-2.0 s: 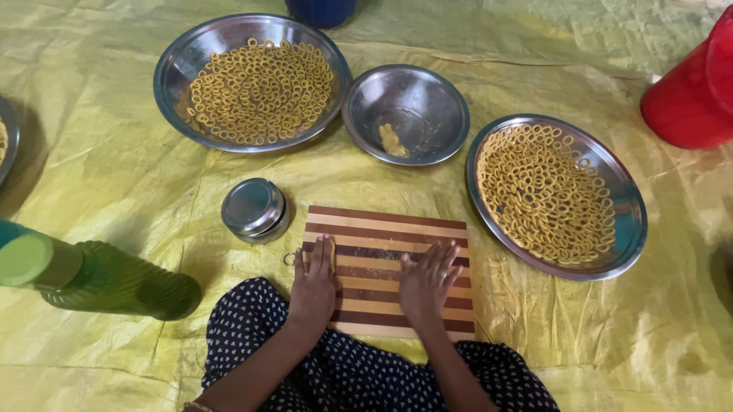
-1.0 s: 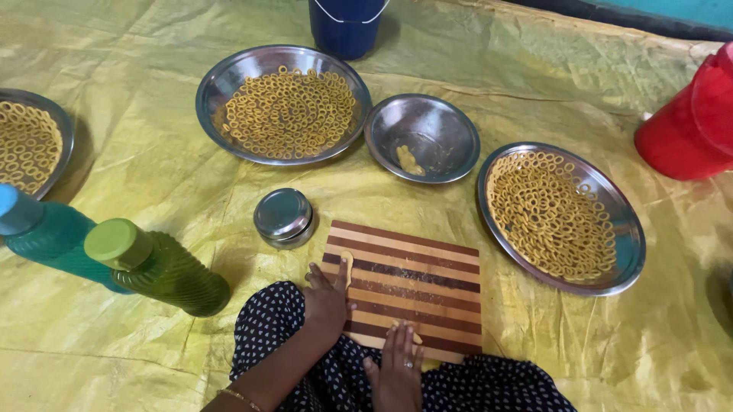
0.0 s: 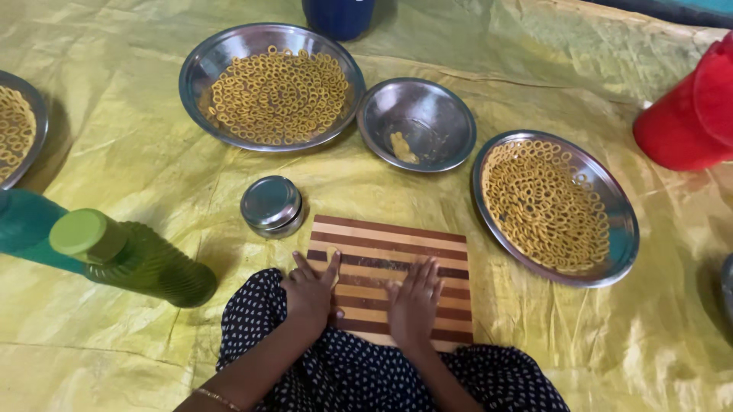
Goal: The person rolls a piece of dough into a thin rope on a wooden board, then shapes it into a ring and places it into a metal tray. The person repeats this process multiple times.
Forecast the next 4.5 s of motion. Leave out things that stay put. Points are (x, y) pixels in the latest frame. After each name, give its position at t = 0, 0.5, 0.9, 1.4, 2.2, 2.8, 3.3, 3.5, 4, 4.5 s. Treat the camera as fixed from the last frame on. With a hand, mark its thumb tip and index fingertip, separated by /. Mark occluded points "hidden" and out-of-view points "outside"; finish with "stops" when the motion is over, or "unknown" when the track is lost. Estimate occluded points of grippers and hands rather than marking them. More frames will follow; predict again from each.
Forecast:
thin dough rope: (424, 275) (419, 307) (414, 253) (410, 308) (408, 250) (413, 289) (414, 282) (421, 259) (413, 279) (418, 290)
right hand: (392, 278)/(423, 259) (378, 302)/(403, 278) (400, 210)/(421, 190) (363, 307)/(382, 277) (416, 215)/(440, 197) (408, 290)/(419, 254) (399, 273)/(415, 241) (400, 220)/(424, 195) (393, 270)/(410, 237) (363, 304)/(379, 266)

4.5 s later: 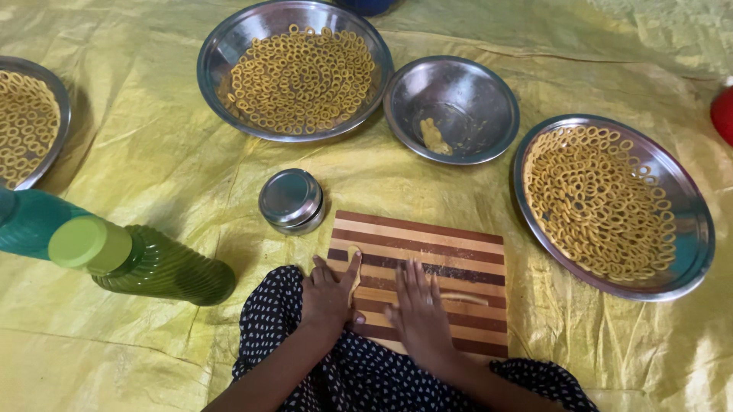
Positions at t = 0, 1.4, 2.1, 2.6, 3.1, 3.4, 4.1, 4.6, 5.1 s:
thin dough rope: (444, 296) (444, 292) (436, 266) (443, 296) (439, 251) (437, 259) (437, 299) (431, 260) (433, 306)
right hand: (383, 308)/(402, 267) (381, 302)/(400, 262) (371, 244)/(386, 211) (448, 292)/(458, 255) (443, 196)/(462, 167) (440, 217)/(459, 186) (436, 287)/(447, 250) (420, 212)/(440, 183) (420, 310)/(433, 269)

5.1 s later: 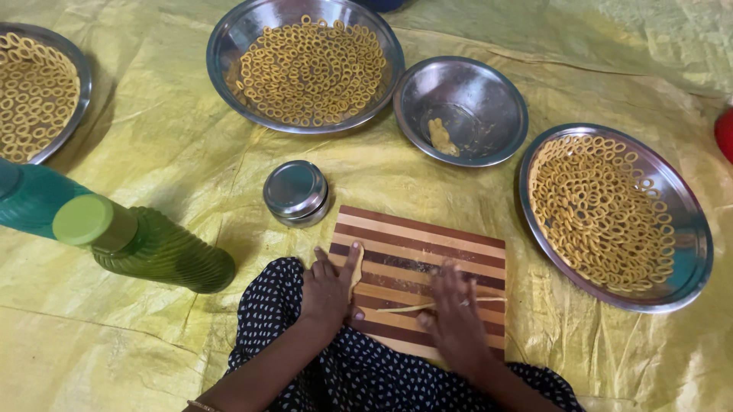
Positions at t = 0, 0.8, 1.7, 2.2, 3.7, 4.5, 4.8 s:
thin dough rope: (434, 306) (435, 256) (435, 300) (460, 302) (485, 296) stops
left hand: (361, 314)/(354, 242) (366, 313)/(364, 257) (360, 289)/(364, 247) (375, 293)/(395, 268) (407, 272)/(408, 270) (422, 284)/(420, 276) (402, 278)/(399, 272)
right hand: (421, 309)/(436, 269) (379, 212)/(397, 185) (351, 340)/(369, 297) (406, 305)/(404, 300) (432, 278)/(431, 264) (428, 280)/(427, 265) (433, 276)/(429, 267)

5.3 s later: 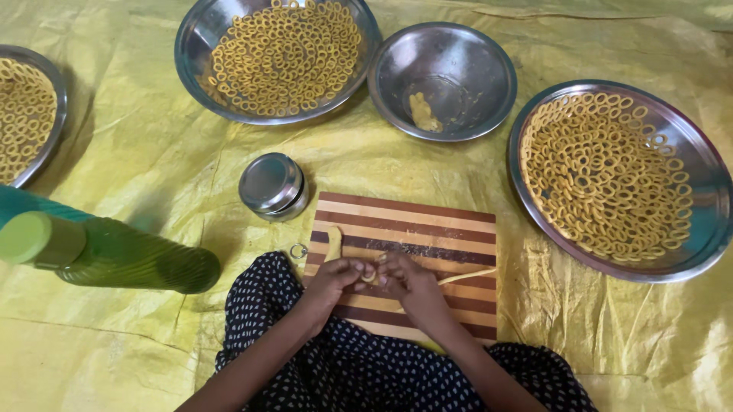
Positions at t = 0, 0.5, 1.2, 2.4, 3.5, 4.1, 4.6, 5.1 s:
small dough ring: (369, 275) (368, 278) (383, 267) hidden hidden hidden hidden hidden
left hand: (361, 263)/(371, 267) (357, 280)/(362, 265) (354, 278)/(357, 261) (353, 277)/(358, 262) outside outside outside outside
right hand: (383, 280)/(380, 264) (377, 277)/(374, 266) (394, 264)/(387, 253) (601, 240)/(594, 231) outside unknown

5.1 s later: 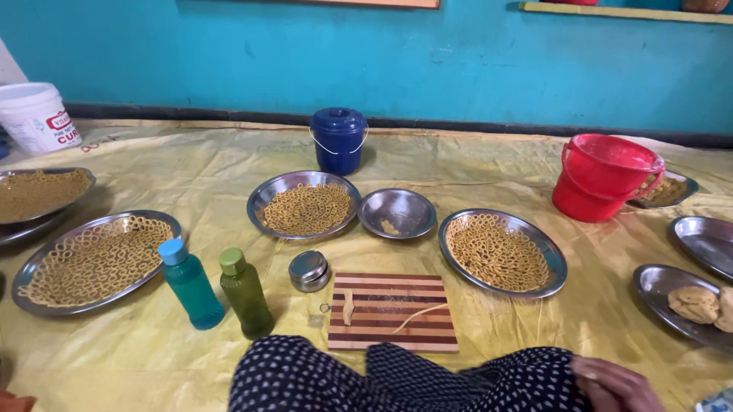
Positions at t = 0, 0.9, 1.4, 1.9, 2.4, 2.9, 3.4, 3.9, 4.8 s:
thin dough rope: (417, 314) (417, 314) (417, 314) (417, 314) (424, 322) (417, 330) (415, 330) (402, 328) (404, 321)
right hand: (586, 377)/(577, 364) (498, 344)/(489, 339) (496, 342)/(487, 339) (491, 339)/(486, 334) (433, 311)/(429, 306) (423, 331)/(417, 321) (420, 330)/(414, 321) (404, 329)/(404, 324) (405, 321)/(403, 315)

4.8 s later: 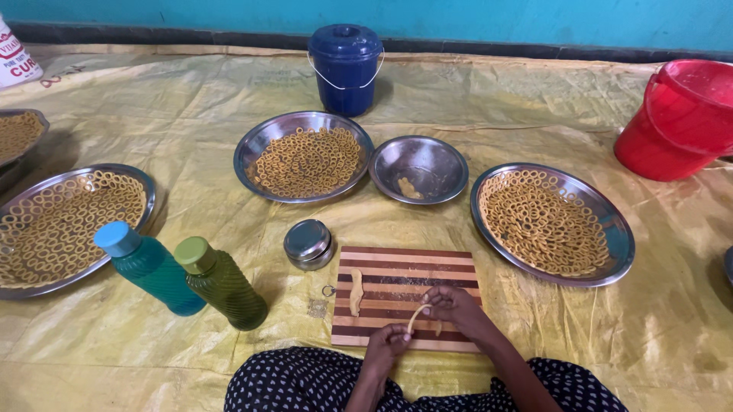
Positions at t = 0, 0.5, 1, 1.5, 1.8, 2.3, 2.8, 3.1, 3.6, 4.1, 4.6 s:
thin dough rope: (424, 308) (427, 330) (429, 338) (441, 328) (427, 301) (421, 298) stops
left hand: (411, 339)/(411, 333) (401, 331)/(404, 326) (404, 333)/(406, 324) (405, 333)/(406, 332) (408, 333)/(413, 328) (404, 333)/(411, 328) (404, 337)/(404, 333) (404, 337)/(405, 329) (403, 330)/(409, 327) (398, 324)/(409, 325) (393, 320)/(407, 326)
right hand: (426, 312)/(424, 304) (421, 331)/(419, 327) (415, 331)/(414, 329) (430, 311)/(426, 309) (429, 313)/(427, 306) (414, 327)/(410, 321) (413, 328)/(409, 321) (414, 327)/(411, 319) (421, 320)/(416, 312) stops

